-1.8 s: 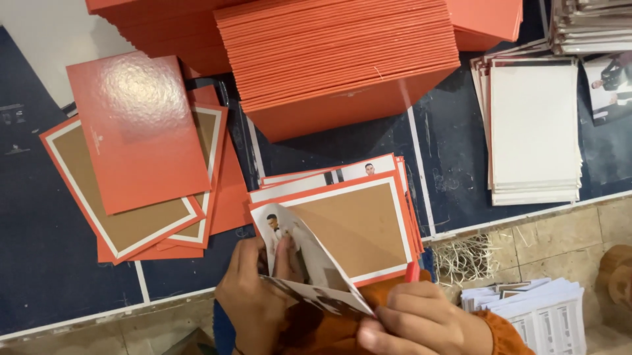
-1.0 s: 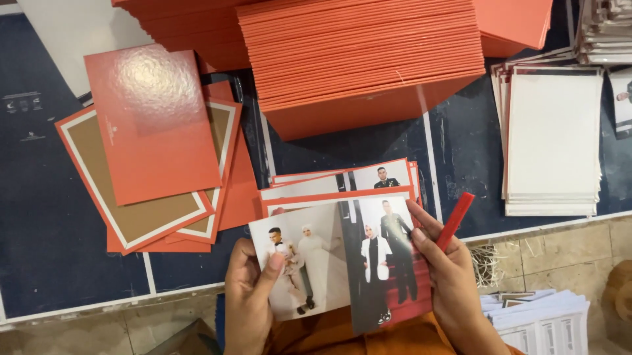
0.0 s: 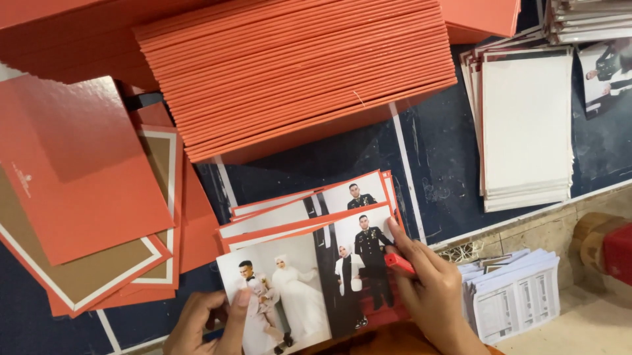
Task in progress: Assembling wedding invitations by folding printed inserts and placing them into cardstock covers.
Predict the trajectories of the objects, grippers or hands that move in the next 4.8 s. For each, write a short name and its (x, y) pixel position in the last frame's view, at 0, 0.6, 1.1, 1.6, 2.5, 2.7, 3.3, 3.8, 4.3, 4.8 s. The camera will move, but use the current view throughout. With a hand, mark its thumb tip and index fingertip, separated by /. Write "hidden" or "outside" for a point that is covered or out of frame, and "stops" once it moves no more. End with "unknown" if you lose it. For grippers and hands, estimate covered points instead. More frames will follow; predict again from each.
folded invitation insert with couple photos: (316, 281) (316, 279) (316, 279) (320, 278) (321, 278) (323, 276) stops
red stick-shaped creasing tool: (401, 265) (401, 263) (400, 262) (401, 258) (404, 256) (407, 256) (404, 254) (401, 242) (394, 237) (451, 246)
left hand: (245, 288)/(238, 310) (243, 283)/(239, 307) (242, 280)/(241, 302) (244, 279)/(242, 299) (244, 277)/(244, 294) (244, 276)/(244, 295) (248, 271)/(241, 298) (256, 273)/(248, 294) (259, 274)/(252, 298) (253, 276)/(247, 295)
right hand: (393, 254)/(393, 223) (394, 250)/(393, 222) (395, 249)/(392, 221) (407, 253)/(393, 224) (399, 247)/(392, 224) (396, 246)/(393, 221) (401, 246)/(393, 222) (404, 245)/(393, 213) (402, 245)/(391, 214) (412, 266)/(412, 231)

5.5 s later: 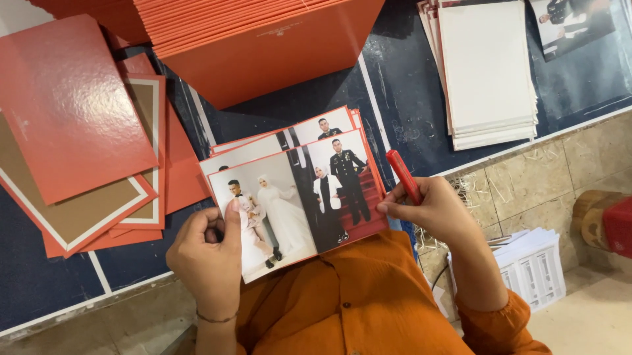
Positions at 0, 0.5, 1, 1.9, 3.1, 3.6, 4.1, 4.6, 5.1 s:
folded invitation insert with couple photos: (300, 202) (302, 203) (302, 201) (317, 219) (326, 229) (340, 237) (310, 225) (299, 203) (298, 201)
red stick-shaped creasing tool: (405, 178) (402, 180) (390, 176) (369, 182) (404, 140) (479, 167) (405, 180) (353, 156) (356, 154)
left hand: (232, 203)/(226, 224) (237, 204)/(226, 227) (238, 204)/(215, 223) (270, 236)/(271, 237) (256, 198)/(264, 222) (240, 203)/(257, 213) (225, 241)/(233, 260) (234, 233)/(232, 262) (235, 232)/(233, 262)
right hand: (379, 209)/(388, 211) (379, 206)/(388, 212) (379, 202)/(387, 197) (374, 182)/(369, 166) (397, 164)/(409, 163) (456, 204)/(441, 171) (385, 184)/(388, 157) (370, 159)/(348, 125) (369, 156)/(348, 123)

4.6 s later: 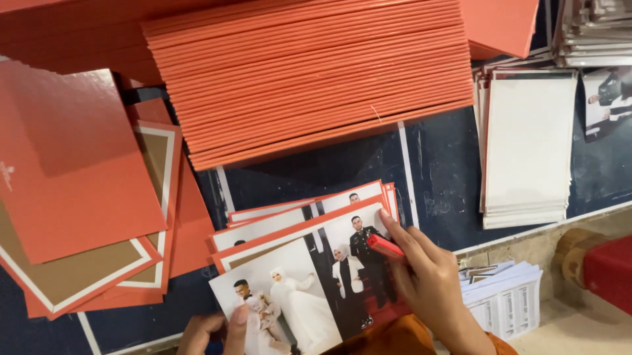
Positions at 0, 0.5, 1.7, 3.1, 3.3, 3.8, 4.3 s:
folded invitation insert with couple photos: (320, 286) (318, 282) (322, 280) (325, 276) stops
red stick-shaped creasing tool: (386, 247) (389, 245) (392, 239) (393, 234) (393, 233) (449, 235) (430, 252)
left hand: (243, 305)/(239, 338) (243, 300)/(239, 335) (243, 290)/(243, 308) (249, 279)/(240, 305) (252, 278)/(238, 305) (251, 274)/(237, 298) (249, 273)/(236, 297)
right hand: (403, 249)/(385, 214) (402, 245)/(384, 210) (392, 239)/(383, 209) (392, 238)/(387, 206) (393, 237)/(387, 205) (416, 255)/(412, 216) (406, 283)/(414, 288)

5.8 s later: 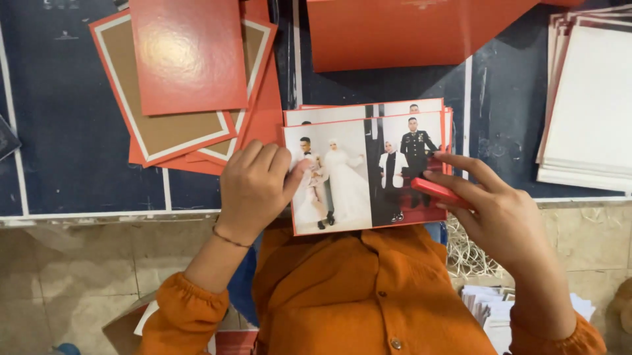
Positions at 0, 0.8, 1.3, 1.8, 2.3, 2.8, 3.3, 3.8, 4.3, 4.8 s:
folded invitation insert with couple photos: (367, 174) (365, 174) (360, 175) (359, 178) (362, 178) (364, 176) (352, 174) (367, 173) stops
red stick-shaped creasing tool: (439, 192) (420, 190) (310, 169) (319, 265) (399, 204) (379, 187) (366, 167) (590, 169) (561, 144) (569, 177)
left hand: (309, 162)/(279, 172) (300, 161)/(277, 185) (313, 223)/(285, 200) (305, 231)/(278, 182) (359, 242)/(356, 183) (316, 222)/(285, 197) (303, 211)/(281, 182) (298, 210)/(286, 193) (297, 206)/(283, 189) (303, 210)/(288, 190)
right hand: (443, 199)/(430, 175) (440, 183)/(410, 170) (340, 166)/(300, 159) (347, 267)/(315, 253) (398, 216)/(406, 185) (362, 213)/(387, 171) (359, 186)/(383, 141) (530, 197)/(568, 140) (541, 169)/(562, 141) (573, 193)/(614, 157)

